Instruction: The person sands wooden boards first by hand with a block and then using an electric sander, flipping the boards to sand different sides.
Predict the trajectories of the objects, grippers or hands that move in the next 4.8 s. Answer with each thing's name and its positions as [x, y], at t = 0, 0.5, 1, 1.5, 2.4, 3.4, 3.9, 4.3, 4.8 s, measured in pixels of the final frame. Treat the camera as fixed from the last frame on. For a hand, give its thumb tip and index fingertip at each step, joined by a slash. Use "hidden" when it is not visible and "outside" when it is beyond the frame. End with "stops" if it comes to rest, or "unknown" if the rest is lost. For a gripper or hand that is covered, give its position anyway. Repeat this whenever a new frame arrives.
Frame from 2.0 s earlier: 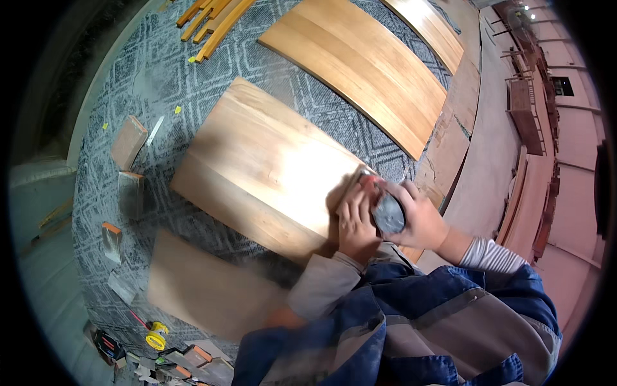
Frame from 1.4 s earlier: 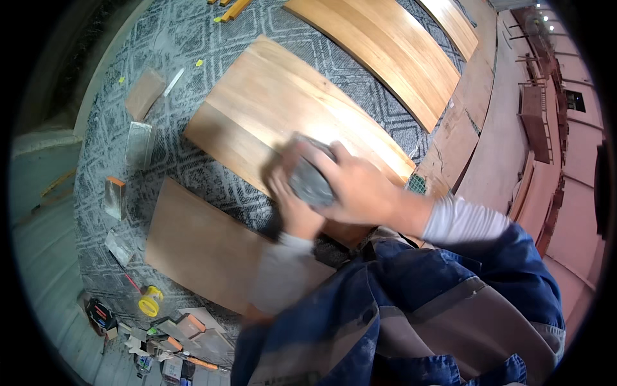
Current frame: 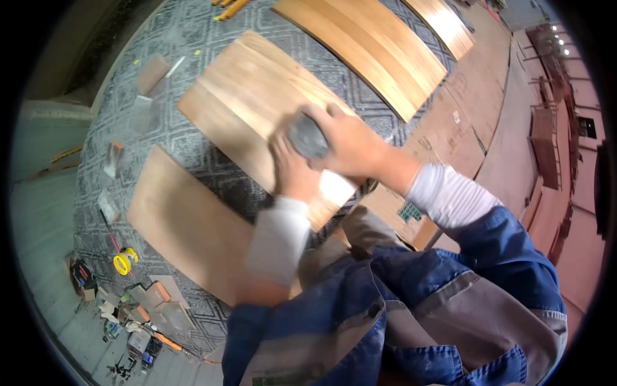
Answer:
red and black electric sander: [305, 135] [378, 146] [306, 211] [378, 185] [440, 111] [326, 24] [334, 17] [340, 7] [358, 6]
left hand: [326, 149]/[286, 118] [382, 160]/[360, 127] [330, 212]/[302, 192] [397, 183]/[362, 163] [437, 137]/[424, 98] [347, 37]/[316, 19] [337, 22]/[315, 7] [347, 16]/outside [364, 19]/outside
right hand: [313, 160]/[304, 105] [383, 167]/[378, 118] [322, 230]/[300, 195] [388, 208]/[372, 170] [441, 130]/[441, 88] [343, 31]/[332, 3] [338, 22]/outside [341, 12]/outside [357, 7]/outside

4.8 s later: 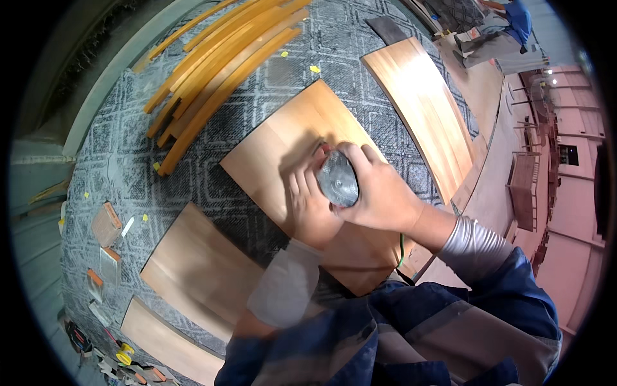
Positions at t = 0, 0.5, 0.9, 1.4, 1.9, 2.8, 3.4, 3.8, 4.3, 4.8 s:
red and black electric sander: [335, 176] [358, 141] [368, 134] [340, 147] [344, 212] [349, 270] [375, 285] [369, 178] [344, 119] [428, 240]
left hand: [340, 182]/[311, 143] [362, 155]/[330, 115] [371, 155]/[353, 122] [352, 174]/[325, 139] [350, 216]/[329, 190] [356, 264]/[337, 248] [378, 269]/[369, 255] [372, 198]/[353, 170] [368, 149]/[335, 121] [424, 240]/[421, 220]
right hand: [331, 191]/[330, 134] [358, 164]/[359, 113] [371, 162]/[375, 111] [352, 183]/[359, 131] [349, 241]/[354, 185] [353, 293]/[354, 252] [375, 300]/[380, 262] [383, 213]/[386, 172] [362, 155]/[361, 113] [428, 257]/[435, 219]

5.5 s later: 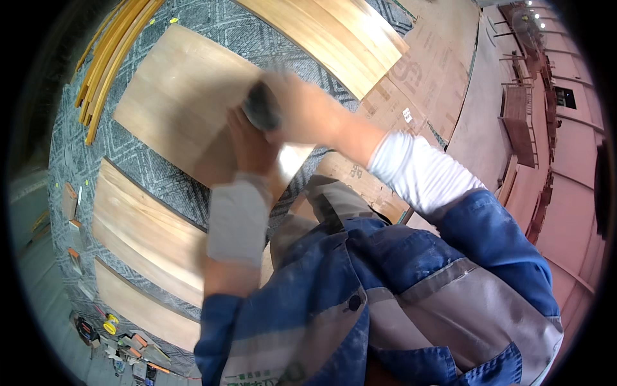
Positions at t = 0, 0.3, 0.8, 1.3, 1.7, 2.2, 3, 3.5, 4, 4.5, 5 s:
red and black electric sander: [262, 106] [306, 166] [283, 210] [264, 230] [334, 112] [368, 88] outside outside outside outside outside
left hand: [286, 123]/[262, 97] [318, 170]/[290, 145] [304, 208]/[281, 183] [289, 227]/[265, 212] [243, 163]/[224, 146] [229, 127]/[208, 113] [281, 107]/[265, 88] [284, 52]/[263, 37] outside outside outside
right hand: [274, 134]/[268, 80] [311, 195]/[301, 139] [295, 234]/[277, 190] [286, 255]/[257, 219] [341, 134]/[348, 86] [380, 106]/[371, 59] [308, 5]/outside outside outside outside outside

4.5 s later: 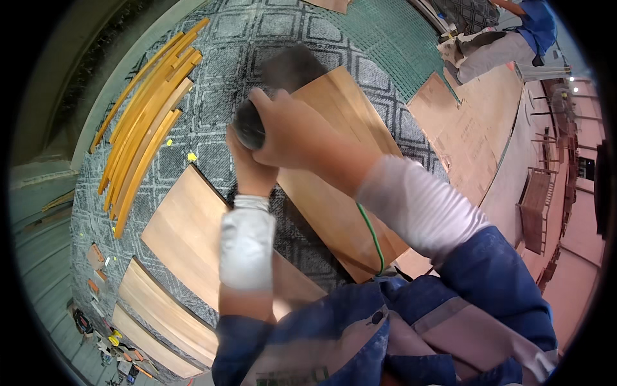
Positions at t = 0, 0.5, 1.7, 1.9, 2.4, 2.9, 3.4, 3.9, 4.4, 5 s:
red and black electric sander: [251, 125] [288, 85] [411, 183] [397, 178] [250, 144] [248, 136] [309, 152] [353, 116] [431, 235] [346, 223]
left hand: [280, 138]/[257, 120] [310, 110]/[280, 83] [407, 191]/[405, 163] [394, 190]/[392, 163] [288, 153]/[246, 131] [276, 151]/[247, 125] [333, 176]/[308, 147] [364, 145]/[343, 112] [423, 239]/[428, 220] [365, 227]/[341, 200]
right hand: [262, 148]/[259, 106] [303, 118]/[303, 75] [409, 206]/[418, 159] [399, 204]/[406, 158] [261, 158]/[260, 123] [256, 156]/[260, 120] [320, 180]/[318, 144] [366, 146]/[368, 105] [429, 257]/[440, 216] [358, 243]/[361, 206]

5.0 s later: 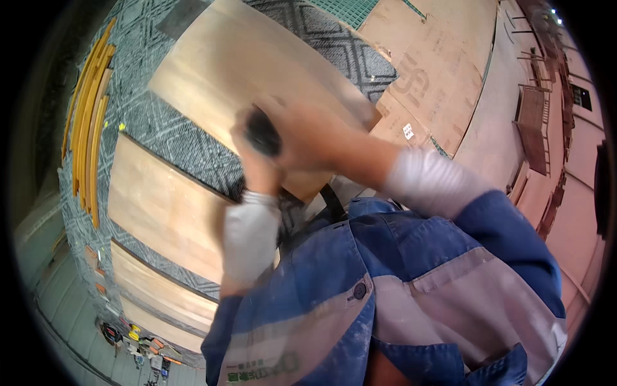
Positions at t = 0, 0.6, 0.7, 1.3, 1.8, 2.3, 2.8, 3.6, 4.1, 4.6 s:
red and black electric sander: [262, 132] [280, 162] [282, 167] [341, 123] [392, 131] [340, 180] [364, 167] [346, 222] [261, 269] [246, 346]
left hand: [293, 135]/[257, 112] [303, 162]/[277, 136] [304, 166]/[281, 144] [347, 138]/[327, 106] [310, 189]/[288, 176] [269, 187]/[253, 177] [227, 221]/[205, 221] [228, 213]/[203, 214] [262, 292]/[242, 289] [265, 340]/[244, 345]
right hand: [278, 151]/[264, 107] [290, 181]/[280, 136] [300, 194]/[287, 149] [347, 148]/[343, 99] [392, 147]/[401, 107] [349, 203]/[327, 169] [370, 185]/[352, 153] [353, 230]/[338, 200] [279, 273]/[251, 250] [261, 343]/[234, 336]

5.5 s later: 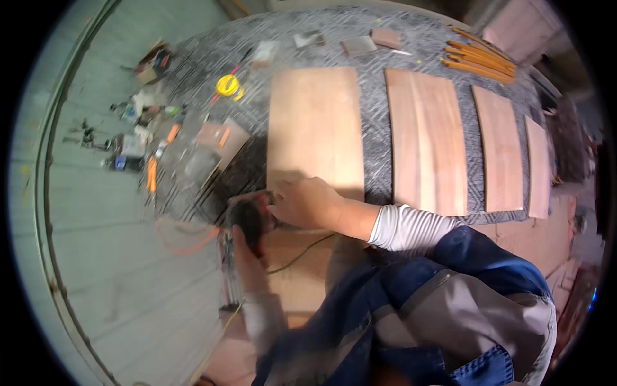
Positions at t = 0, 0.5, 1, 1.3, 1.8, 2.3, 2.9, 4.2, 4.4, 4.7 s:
red and black electric sander: [251, 218] [215, 187] [208, 178] stops
gray sanding block: [308, 40] [308, 40] [302, 43] [268, 72] [270, 110] [275, 72] [317, 66] [363, 214] [358, 207] [306, 222]
left hand: [231, 226]/[254, 224] [209, 191]/[206, 201] [366, 169]/[333, 150] [371, 174]/[338, 151] [371, 171]/[340, 148] [370, 175]/[340, 155] [367, 183]/[335, 160] [324, 166]/[321, 153] [268, 186]/[254, 181] [273, 192]/[262, 195]
right hand: [276, 210]/[281, 196] [339, 105]/[341, 97] [309, 53]/[296, 35] [269, 76]/[267, 64] [272, 109]/[266, 98] [278, 85]/[271, 70] [313, 74]/[321, 78] [359, 234]/[356, 209] [362, 229]/[347, 215] [314, 235]/[302, 228]

